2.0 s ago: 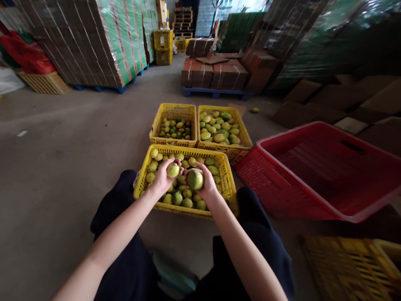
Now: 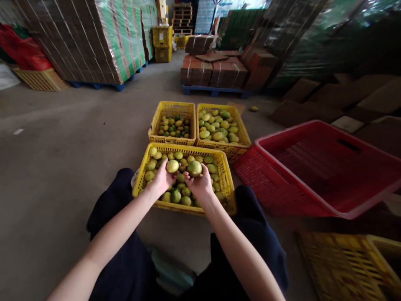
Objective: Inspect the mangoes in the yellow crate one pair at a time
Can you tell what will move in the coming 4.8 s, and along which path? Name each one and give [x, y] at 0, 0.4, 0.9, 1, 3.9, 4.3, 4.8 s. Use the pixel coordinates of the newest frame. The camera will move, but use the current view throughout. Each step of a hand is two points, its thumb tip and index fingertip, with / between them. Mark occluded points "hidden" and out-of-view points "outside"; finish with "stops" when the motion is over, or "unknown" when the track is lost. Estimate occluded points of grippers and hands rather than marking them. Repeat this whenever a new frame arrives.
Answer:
left hand: [172, 156]/[175, 161] [175, 151]/[178, 159] [170, 150]/[175, 158] [173, 155]/[175, 163] [171, 183]/[167, 181] [172, 188]/[169, 186] [164, 192]/[162, 189]

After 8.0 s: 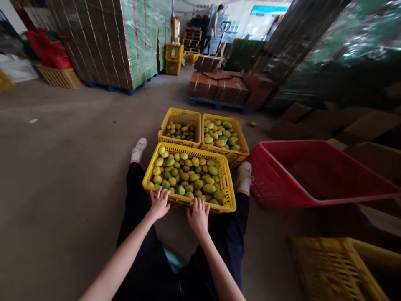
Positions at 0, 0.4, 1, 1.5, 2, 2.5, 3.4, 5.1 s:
large green mango: hidden hidden hidden [175, 166] [200, 204] [218, 242] [209, 240] [207, 193]
left hand: [167, 204]/[170, 192] [168, 180]/[169, 183] [173, 174]/[170, 169] [174, 168]/[173, 164] [192, 191]/[191, 201] [184, 177]/[181, 176] [177, 174]/[180, 168] [178, 183]/[182, 194]
right hand: [190, 209]/[193, 198] [190, 191]/[191, 189] [190, 193]/[189, 194] [190, 191]/[189, 193] [208, 196]/[198, 192] [221, 232]/[214, 231] [211, 234]/[206, 230] [215, 193]/[202, 184]

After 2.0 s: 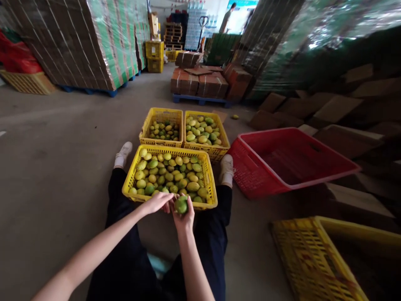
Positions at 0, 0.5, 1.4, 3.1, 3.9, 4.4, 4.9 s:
large green mango: [181, 205] [201, 240] [191, 241] [180, 195] [168, 205] [169, 207] [168, 203]
left hand: [172, 193]/[173, 203] [168, 178]/[165, 178] [162, 176]/[165, 169] [149, 190]/[157, 200] [140, 187]/[152, 190] [137, 193]/[152, 188] [149, 191]/[152, 190]
right hand: [189, 196]/[179, 193] [202, 231]/[198, 230] [191, 235]/[189, 230] [187, 195]/[177, 187] [161, 217]/[176, 197] [163, 220]/[177, 197] [172, 205]/[176, 199]

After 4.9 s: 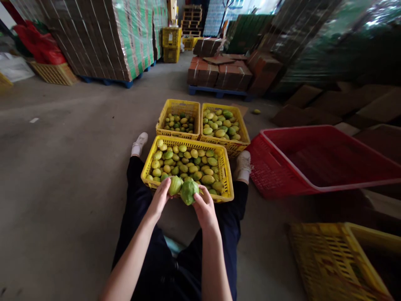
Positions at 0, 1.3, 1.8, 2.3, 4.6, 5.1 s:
large green mango: [189, 191] [191, 199] [187, 194] [192, 205] [203, 197] [219, 163]
pale yellow-green mango: [174, 185] [169, 189] [166, 185] [164, 200] hidden hidden
left hand: [170, 178]/[172, 177] [167, 177]/[172, 177] [162, 179]/[170, 177] [163, 177]/[170, 191] [167, 180]/[167, 185] [167, 180]/[167, 184]
right hand: [194, 192]/[196, 188] [202, 185]/[193, 188] [192, 185]/[186, 186] [200, 191]/[190, 194] [202, 187]/[200, 190] unknown

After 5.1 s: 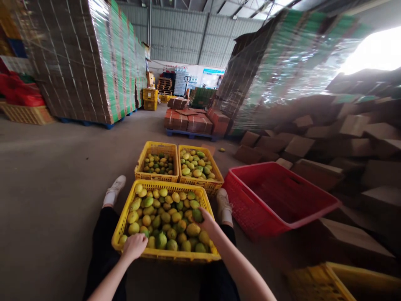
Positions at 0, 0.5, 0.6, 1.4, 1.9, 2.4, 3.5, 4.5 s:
large green mango: [198, 206] [205, 174] stops
yellow mango: hidden hidden hidden [180, 223] outside [209, 280] [173, 273] [171, 279]
bright green mango: [161, 241] [161, 241] [161, 241] [161, 241] [158, 240] [159, 213] [148, 279] [144, 287]
left hand: [143, 236]/[143, 243] [144, 236]/[143, 243] [143, 236]/[142, 244] [144, 236]/[142, 243] [162, 250]/[163, 235] [157, 208]/[156, 207] outside/[142, 251] [143, 263]/[148, 264]

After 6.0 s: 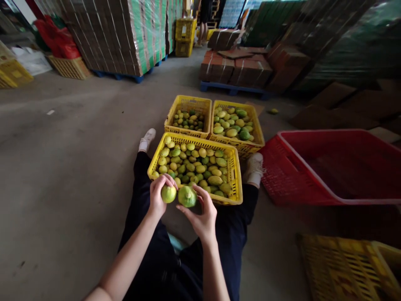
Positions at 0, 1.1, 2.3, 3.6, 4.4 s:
yellow mango: [169, 193] [166, 196] [171, 192] [170, 196] [168, 201]
bright green mango: [187, 196] [184, 198] [192, 197] [193, 203] [194, 209]
left hand: [166, 175]/[169, 189] [162, 177]/[167, 186] [165, 180]/[171, 181] [169, 187]/[170, 183] [169, 183]/[169, 193]
right hand: [177, 204]/[190, 186] [176, 207]/[186, 190] [205, 188]/[191, 188] [201, 191]/[193, 190] [201, 196]/[195, 202]

